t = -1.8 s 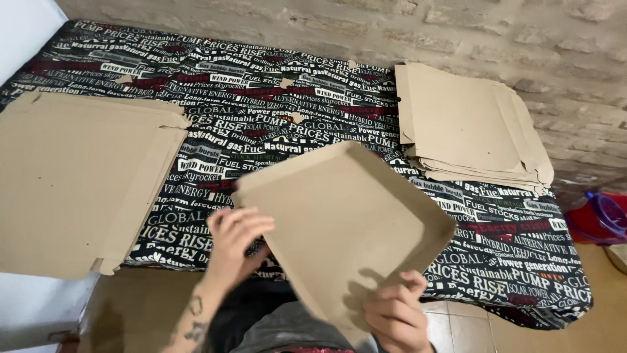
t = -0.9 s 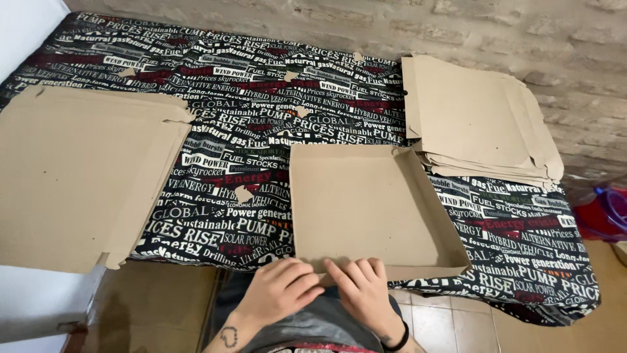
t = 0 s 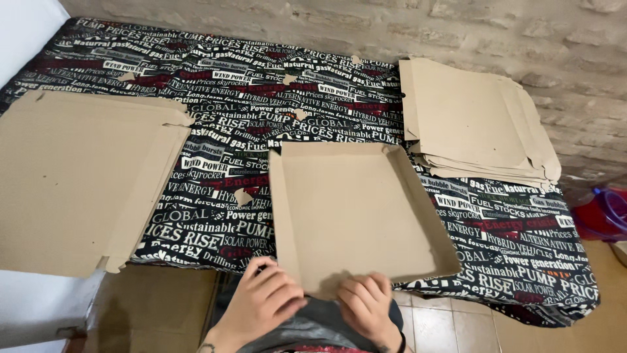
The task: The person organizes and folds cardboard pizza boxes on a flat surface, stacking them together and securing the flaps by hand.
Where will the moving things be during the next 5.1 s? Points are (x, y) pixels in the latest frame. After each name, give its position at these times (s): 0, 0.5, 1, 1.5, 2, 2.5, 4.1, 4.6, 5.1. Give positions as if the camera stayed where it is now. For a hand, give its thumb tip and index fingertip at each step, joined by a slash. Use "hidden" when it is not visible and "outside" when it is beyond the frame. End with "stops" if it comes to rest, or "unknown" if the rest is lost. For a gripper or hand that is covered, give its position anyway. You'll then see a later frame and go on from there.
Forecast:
single cardboard pizza box blank: (353, 216) (347, 235) (343, 202) (335, 212) (311, 201) (347, 202) (270, 135) (29, 143) (33, 182)
left hand: (301, 291)/(298, 294) (223, 256)/(255, 243) (252, 255)/(266, 249) (259, 235)/(272, 233) (338, 280)/(341, 278) (295, 280)/(304, 277) (173, 189)/(168, 207) (45, 226)/(38, 231) (31, 249)/(22, 248)
right hand: (342, 293)/(340, 290) (430, 275)/(441, 280) (429, 234)/(424, 227) (425, 262)/(408, 252) (346, 285)/(344, 254) (396, 261)/(392, 258) (364, 257)/(383, 287) unknown

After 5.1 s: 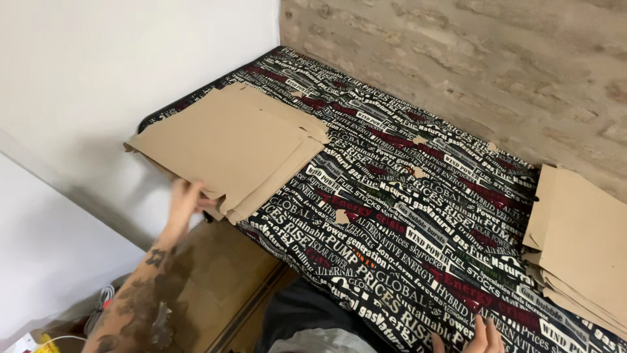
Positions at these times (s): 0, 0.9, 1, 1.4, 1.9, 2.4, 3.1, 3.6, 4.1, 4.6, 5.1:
stack of flat cardboard pizza boxes: (235, 149) (238, 143) (239, 142) (255, 125) (278, 140) (438, 261) (432, 272) (416, 285) (478, 256) (600, 195) (556, 179)
left hand: (204, 181)/(197, 178) (185, 154)/(191, 157) (187, 153)/(194, 156) (243, 155)/(231, 146) (253, 156)/(253, 151) (346, 235)/(352, 223) (356, 221)/(355, 217) (326, 219)/(332, 210) (359, 242)/(353, 209) (483, 200)/(461, 141) (454, 150)/(432, 107)

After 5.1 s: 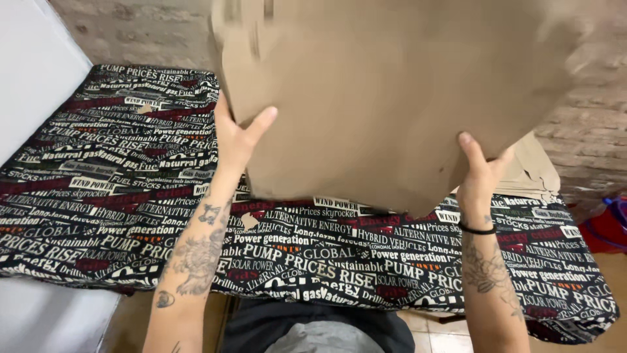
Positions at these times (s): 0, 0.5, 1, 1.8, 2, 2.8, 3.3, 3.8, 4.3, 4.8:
stack of flat cardboard pizza boxes: (372, 103) (362, 152) (368, 135) (345, 158) (344, 149) (352, 164) (387, 122) (353, 164) (355, 163) (375, 109)
left hand: (283, 115)/(247, 82) (283, 154)/(262, 129) (298, 108)/(336, 96) (320, 105)/(342, 70) (270, 105)/(281, 57) (276, 154)/(263, 130) (277, 137)/(268, 125) (274, 172)/(264, 156) (269, 174)/(262, 162) (251, 121)/(243, 107)
right hand: (455, 129)/(492, 121) (434, 160)/(473, 140) (460, 146)/(550, 120) (426, 166)/(462, 144) (432, 171)/(458, 153) (415, 208)/(438, 185) (455, 167)/(518, 153) (423, 172)/(451, 152) (420, 203)/(437, 183) (451, 160)/(489, 130)

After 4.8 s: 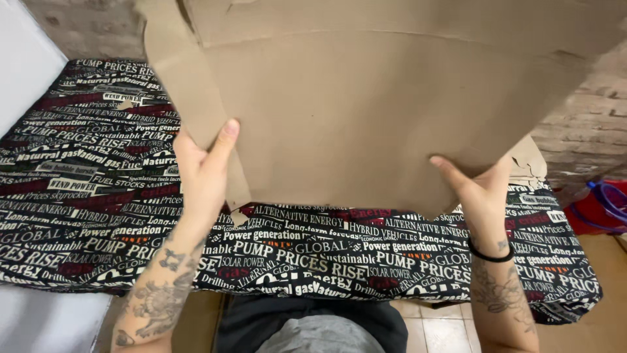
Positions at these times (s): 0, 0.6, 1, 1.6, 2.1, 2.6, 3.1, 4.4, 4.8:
stack of flat cardboard pizza boxes: (362, 103) (322, 194) (332, 202) (356, 113) (361, 116) (357, 132) (361, 132) (356, 152) (335, 199)
left hand: (233, 119)/(224, 103) (260, 160)/(253, 150) (275, 208)/(254, 174) (287, 140)/(247, 94) (290, 152)/(261, 131) (286, 153)/(258, 121) (278, 139)/(257, 119) (253, 124)/(246, 99) (266, 168)/(256, 156)
right hand: (442, 153)/(480, 122) (384, 195)/(393, 181) (380, 213)/(395, 189) (411, 158)/(457, 133) (412, 153)/(444, 146) (414, 154)/(440, 134) (424, 153)/(449, 130) (448, 115)/(456, 95) (406, 155)/(407, 161)

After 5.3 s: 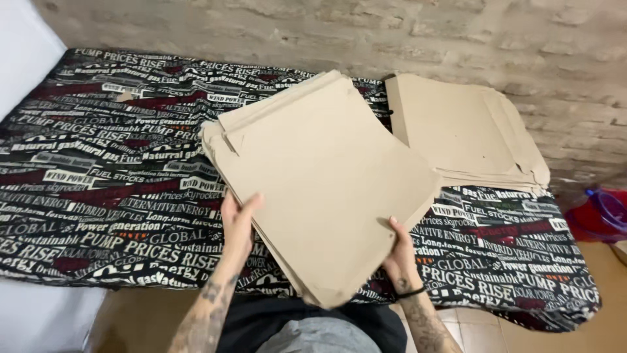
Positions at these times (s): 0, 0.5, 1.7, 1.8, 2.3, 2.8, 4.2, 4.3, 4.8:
stack of flat cardboard pizza boxes: (323, 186) (350, 210) (385, 199) (382, 200) (374, 102) (356, 102) (368, 109) stops
left hand: (264, 195)/(244, 178) (241, 216)/(248, 184) (315, 150)/(324, 170) (311, 165)/(314, 171) (276, 134)/(268, 110) (280, 126)/(248, 91) (285, 66)/(338, 14) (285, 65)/(340, 19) (290, 84)/(278, 54)
right hand: (397, 221)/(387, 215) (435, 225)/(443, 221) (458, 222)/(453, 218) (456, 220)/(450, 218) (452, 120)/(476, 98) (427, 136)/(442, 116) (488, 103)/(509, 69) (489, 101)/(509, 71) (486, 96)/(517, 59)

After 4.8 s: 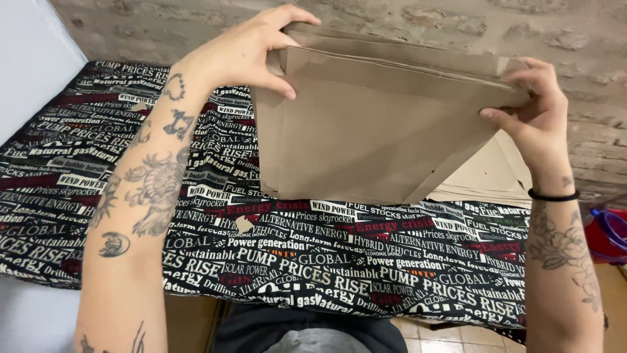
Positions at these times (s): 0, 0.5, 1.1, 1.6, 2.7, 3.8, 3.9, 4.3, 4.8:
left hand: (295, 101)/(284, 73) (297, 89)/(281, 70) (294, 79)/(297, 74) (293, 83)/(293, 72) (300, 90)/(318, 37) (307, 36)/(320, 32) (308, 33)/(320, 35) (305, 33)/(317, 31) (303, 22)/outside
right hand: (481, 115)/(510, 82) (489, 109)/(512, 60) (481, 96)/(485, 85) (485, 102)/(496, 68) (465, 109)/(478, 76) (471, 109)/(481, 85) (471, 108)/(481, 86) (472, 112)/(482, 92) (471, 108)/(485, 91)

